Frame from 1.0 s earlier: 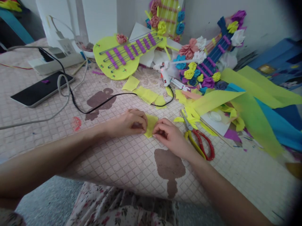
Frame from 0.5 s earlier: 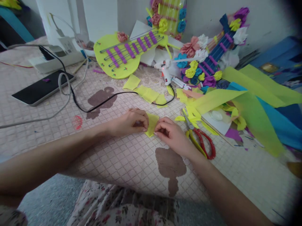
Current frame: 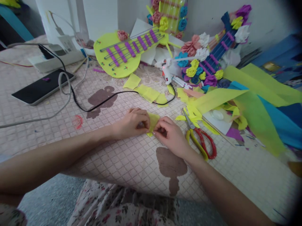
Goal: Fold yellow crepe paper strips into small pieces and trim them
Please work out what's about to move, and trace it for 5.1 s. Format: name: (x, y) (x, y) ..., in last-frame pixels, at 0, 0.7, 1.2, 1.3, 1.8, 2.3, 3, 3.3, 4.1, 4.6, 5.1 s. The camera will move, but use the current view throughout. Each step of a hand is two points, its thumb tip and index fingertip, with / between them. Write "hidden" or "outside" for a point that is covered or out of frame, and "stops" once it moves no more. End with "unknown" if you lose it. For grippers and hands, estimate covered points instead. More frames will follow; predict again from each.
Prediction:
left hand: (148, 130)/(147, 129) (147, 129)/(147, 130) (147, 128)/(147, 130) (147, 128)/(147, 130) (148, 128)/(146, 131) (148, 129)/(148, 130) (148, 132)/(147, 130) (147, 139)/(147, 131) (146, 129)/(148, 129) (149, 130)/(148, 128) (152, 130)/(149, 126)
right hand: (156, 133)/(156, 133) (155, 131)/(155, 132) (155, 131)/(155, 133) (155, 132)/(155, 132) (156, 131)/(155, 132) (156, 131)/(154, 131) (153, 134)/(153, 133) (151, 138)/(153, 132) (150, 136)/(153, 131) (156, 132)/(154, 130) (156, 132)/(154, 130)

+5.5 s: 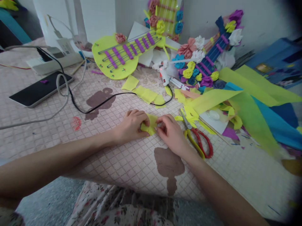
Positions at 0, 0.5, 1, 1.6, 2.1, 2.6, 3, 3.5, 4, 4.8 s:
small yellow crepe paper piece: (150, 126) (149, 125) (150, 122) (156, 119) (151, 127) (153, 124) (151, 123) (152, 121) (153, 125) (153, 129)
left hand: (148, 134)/(147, 126) (148, 133)/(146, 123) (149, 134)/(148, 110) (149, 129)/(148, 130) (149, 126)/(140, 132) (147, 126)/(147, 120) (144, 114)/(144, 109) (146, 117)/(145, 105) (146, 132)/(144, 134) (145, 135)/(145, 135)
right hand: (159, 128)/(157, 125) (156, 123)/(155, 114) (157, 123)/(156, 114) (161, 120)/(163, 111) (156, 124)/(159, 113) (159, 124)/(159, 123) (161, 131)/(155, 121) (159, 128)/(157, 128) (158, 134)/(155, 128) (158, 139)/(158, 140)

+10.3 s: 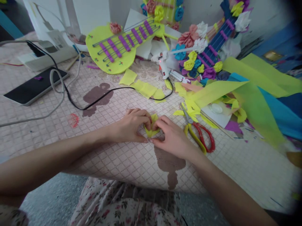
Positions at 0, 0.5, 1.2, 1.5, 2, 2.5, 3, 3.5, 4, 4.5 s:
small yellow crepe paper piece: (152, 127) (152, 125) (152, 124) (152, 125) (151, 122) (150, 122) (150, 123) (149, 116) (148, 122) (149, 122)
left hand: (146, 142)/(147, 131) (146, 126)/(148, 130) (150, 132)/(151, 119) (149, 132)/(152, 112) (152, 130)/(152, 108) (147, 127)/(147, 121) (145, 123)/(144, 114) (145, 118)/(144, 111) (141, 125)/(142, 121) (143, 124)/(145, 121)
right hand: (154, 138)/(154, 132) (156, 131)/(154, 131) (163, 121)/(163, 119) (161, 118)/(160, 117) (159, 119)/(161, 119) (160, 118)/(163, 112) (160, 120)/(162, 115) (157, 125)/(156, 120) (158, 126)/(154, 124) (159, 125)/(156, 128)

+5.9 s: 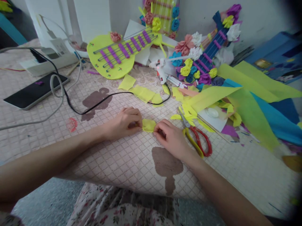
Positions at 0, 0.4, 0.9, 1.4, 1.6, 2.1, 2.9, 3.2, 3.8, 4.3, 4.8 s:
left hand: (140, 127)/(140, 129) (140, 127)/(139, 128) (140, 126)/(139, 128) (139, 126)/(138, 128) (139, 126)/(137, 128) (139, 126)/(136, 127) (139, 126)/(141, 127) (145, 128)/(140, 126) (147, 130)/(141, 123) (142, 119)/(142, 116) (144, 122)/(142, 121)
right hand: (157, 133)/(156, 134) (157, 132)/(157, 134) (156, 131)/(157, 133) (157, 132)/(157, 133) (157, 132)/(157, 133) (157, 132)/(157, 133) (156, 130)/(154, 131) (152, 129)/(154, 130) (156, 130)/(155, 130) (160, 125)/(160, 125) (158, 128)/(159, 128)

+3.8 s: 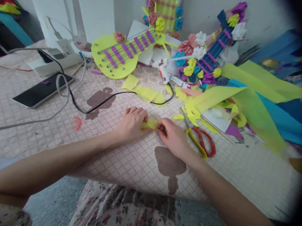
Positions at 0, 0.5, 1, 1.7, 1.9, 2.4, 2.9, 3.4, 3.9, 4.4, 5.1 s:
small yellow crepe paper piece: (150, 124) (151, 126) (152, 126) (150, 132) (152, 121) (152, 123) (151, 118) (148, 125) (151, 125) stops
left hand: (150, 129)/(144, 123) (145, 119)/(145, 115) (147, 122)/(145, 120) (155, 125)/(151, 127) (152, 117)/(149, 118) (148, 119)/(147, 113) (147, 115)/(144, 111) (144, 130)/(146, 126) (143, 126)/(144, 128) (143, 123)/(144, 126) (144, 124)/(144, 125)
right hand: (159, 130)/(158, 130) (163, 125)/(163, 124) (161, 128)/(162, 128) (158, 122)/(158, 120) (154, 127)/(157, 116) (158, 125)/(159, 117) (161, 124)/(157, 125) (160, 127)/(156, 129) (160, 128)/(158, 130) stops

